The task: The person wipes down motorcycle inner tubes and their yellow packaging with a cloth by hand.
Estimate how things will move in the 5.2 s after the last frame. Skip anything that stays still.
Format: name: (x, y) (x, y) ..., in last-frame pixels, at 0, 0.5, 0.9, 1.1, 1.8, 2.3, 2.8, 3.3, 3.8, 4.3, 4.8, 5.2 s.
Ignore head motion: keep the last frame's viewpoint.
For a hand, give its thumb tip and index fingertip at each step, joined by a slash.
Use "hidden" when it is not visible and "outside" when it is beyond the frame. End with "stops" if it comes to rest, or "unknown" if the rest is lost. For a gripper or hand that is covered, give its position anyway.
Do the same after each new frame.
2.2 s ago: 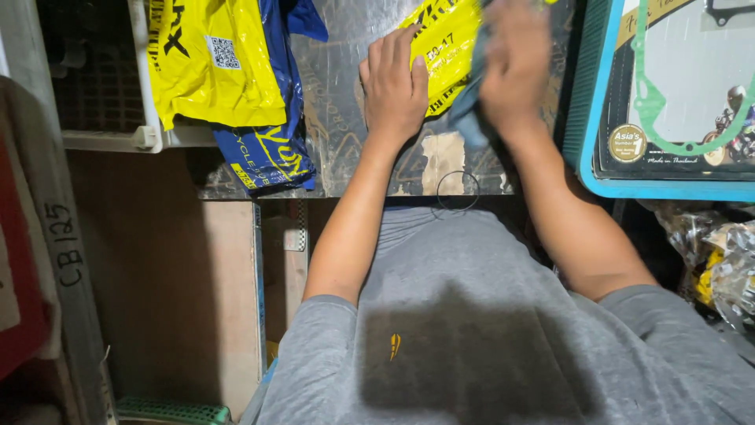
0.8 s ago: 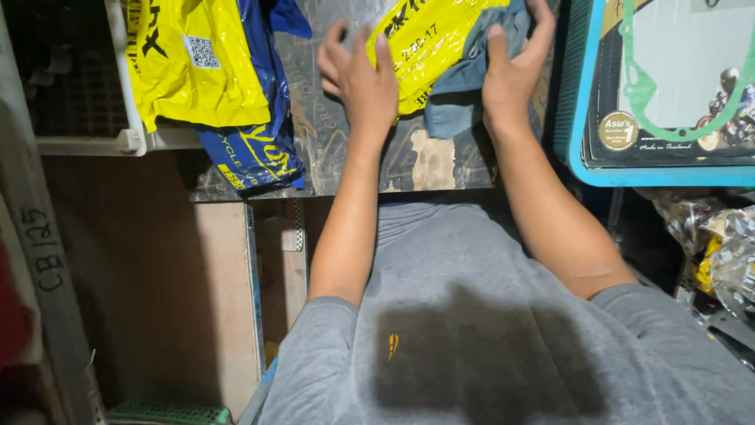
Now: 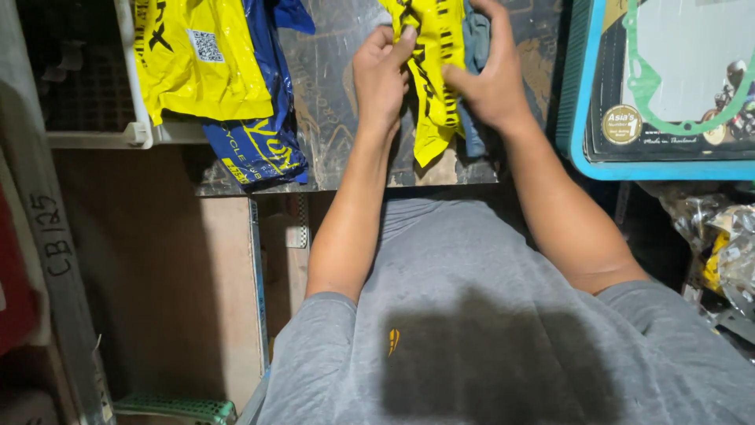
yellow inner tube packet: (436, 65) (437, 62) (452, 60) (450, 65) (411, 59) (420, 61) (415, 62) (401, 66) (418, 51) (408, 50) (415, 59) (420, 60)
blue-grey cloth: (475, 65) (482, 67) (491, 70) (480, 98) (506, 52) stops
left hand: (407, 35)/(410, 45) (424, 23)/(414, 21) (439, 20)/(433, 8) (425, 26)/(424, 16) (406, 58)/(385, 41) (411, 57)/(381, 53) (369, 42)/(356, 43) (377, 50)/(374, 66) (402, 37)/(394, 58) (392, 52)/(370, 61) (391, 44)/(371, 56) (393, 53)/(378, 53)
right hand: (449, 70)/(474, 4) (463, 50)/(474, 13) (475, 43)/(488, 15) (485, 44)/(483, 22) (431, 54)/(450, 6) (439, 49)/(445, 37) (457, 33)/(463, 21) (413, 75)/(405, 59) (423, 74)/(423, 75) (420, 66)/(444, 60) (453, 57)/(450, 53) (441, 32)/(442, 14)

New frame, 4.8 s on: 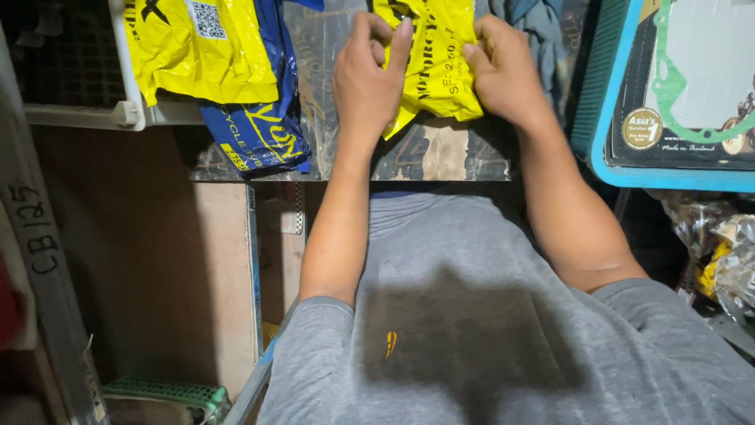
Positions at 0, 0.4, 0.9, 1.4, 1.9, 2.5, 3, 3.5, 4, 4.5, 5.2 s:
yellow inner tube packet: (432, 50) (436, 51) (443, 73) (454, 73) (458, 61) (458, 43) (444, 50) (444, 53) (443, 58) (445, 61) (422, 80)
left hand: (409, 32)/(386, 44) (410, 43)/(393, 41) (437, 53)/(407, 31) (451, 54)/(434, 27) (440, 36)/(423, 21) (437, 63)/(421, 35) (410, 98)/(400, 50) (398, 101)/(389, 66) (407, 51)/(389, 32) (415, 45)/outside (401, 64)/(428, 4)
right hand: (470, 51)/(468, 45) (461, 22)/(464, 3) (470, 31)/(480, 20) (486, 30)/(483, 28) (448, 74)/(456, 45) (444, 79)/(482, 7) (456, 85)/(483, 15) (482, 79)/(501, 23) (484, 50)/(506, 20) (502, 50)/outside (454, 56)/(463, 45)

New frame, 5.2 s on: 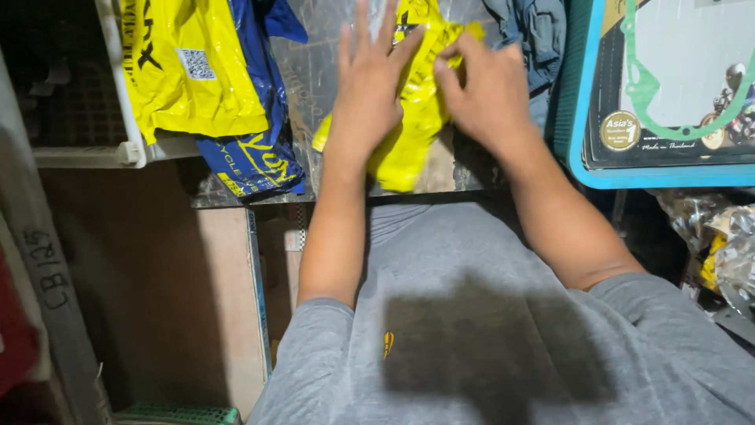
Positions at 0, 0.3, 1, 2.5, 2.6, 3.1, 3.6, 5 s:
yellow inner tube packet: (413, 94) (390, 91) (385, 83) (389, 78) (390, 78) (377, 74) (430, 78) (413, 73)
blue-grey cloth: (533, 45) (533, 45) (533, 45) (483, 24) (483, 42) (456, 66) (482, 53) (461, 70)
left hand: (392, 81)/(414, 24) (434, 63)/(397, 18) (436, 68)/(432, 19) (453, 94)/(436, 11) (446, 84)/(428, 9) (442, 88)/(423, 11) (432, 28)/(374, 13) (433, 51)/outside
right hand: (441, 70)/(449, 59) (440, 61)/(434, 31) (470, 73)/(473, 35) (498, 56)/outside (495, 63)/(500, 7) (467, 84)/(467, 73) (489, 56)/outside (426, 91)/(422, 62)

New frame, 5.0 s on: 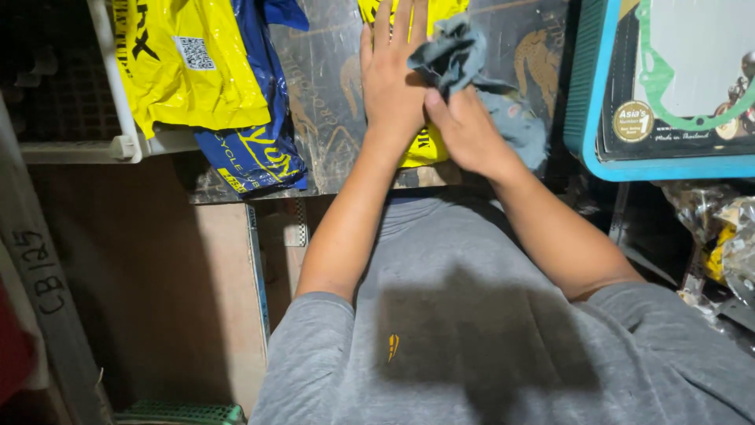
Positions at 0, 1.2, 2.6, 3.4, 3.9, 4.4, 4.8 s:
yellow inner tube packet: (419, 73) (427, 85) (411, 84) (394, 72) (389, 69) stops
blue-grey cloth: (472, 73) (471, 62) (516, 40) (510, 26) (505, 19) (513, 22) (504, 27)
left hand: (439, 50)/outside (444, 59)/outside (444, 106)/(441, 54) (445, 58)/(426, 15) (447, 58)/(427, 15) (447, 58)/(421, 16) (445, 60)/(423, 20)
right hand: (433, 92)/(428, 62) (446, 63)/(427, 69) (542, 50)/outside (471, 50)/(484, 53) (458, 62)/(471, 74) (456, 46)/(474, 63) (460, 63)/(477, 54)

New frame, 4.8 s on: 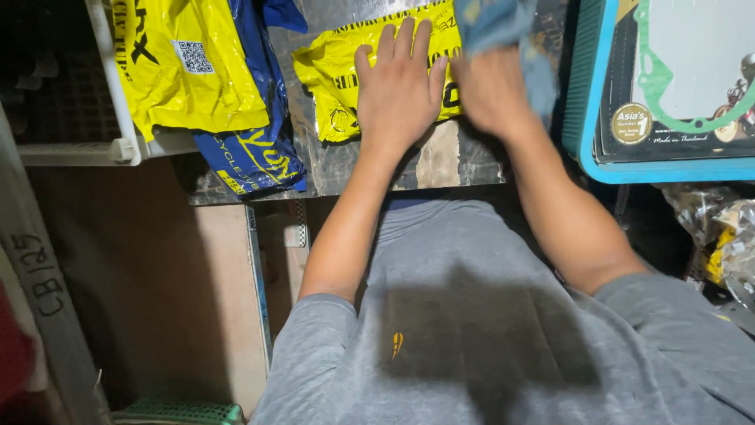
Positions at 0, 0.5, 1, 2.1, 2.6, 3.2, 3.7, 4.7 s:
yellow inner tube packet: (382, 73) (388, 70) (411, 80) (425, 28) (419, 54) (454, 68) (495, 54) (374, 58)
blue-grey cloth: (501, 26) (482, 39) (547, 33) (540, 11) (454, 25) (507, 0) (431, 45) (485, 19)
left hand: (442, 59)/(420, 19) (436, 73)/(419, 50) (441, 87)/(432, 46) (365, 73)/(381, 48) (400, 33)/outside (437, 97)/(393, 31) (418, 86)/(397, 37) (432, 32)/outside
right hand: (457, 63)/(475, 53) (445, 57)/(448, 47) outside (529, 17)/(533, 3) (417, 77)/(422, 29) (466, 21)/outside (414, 97)/(417, 52) (471, 54)/(469, 40)

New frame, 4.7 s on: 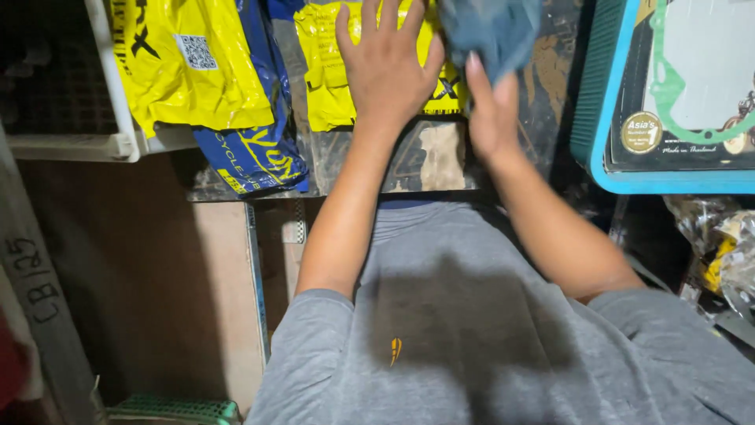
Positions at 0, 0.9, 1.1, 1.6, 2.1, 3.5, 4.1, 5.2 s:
yellow inner tube packet: (380, 64) (391, 64) (391, 62) (412, 69) (412, 93) stops
blue-grey cloth: (493, 31) (497, 20) (508, 26) (530, 17) (464, 51) (466, 45) (458, 63) (517, 76)
left hand: (439, 41)/outside (447, 40)/outside (444, 36)/outside (422, 43)/(383, 18) (415, 51)/(419, 1) (428, 49)/(429, 2) (435, 51)/(435, 1) (430, 106)/(429, 32)
right hand: (477, 65)/(476, 50) (516, 7)/outside (505, 44)/(499, 27) (507, 45)/(522, 5) (442, 96)/(446, 80) (473, 76)/(472, 47) (441, 110)/(442, 99) (514, 90)/(521, 70)

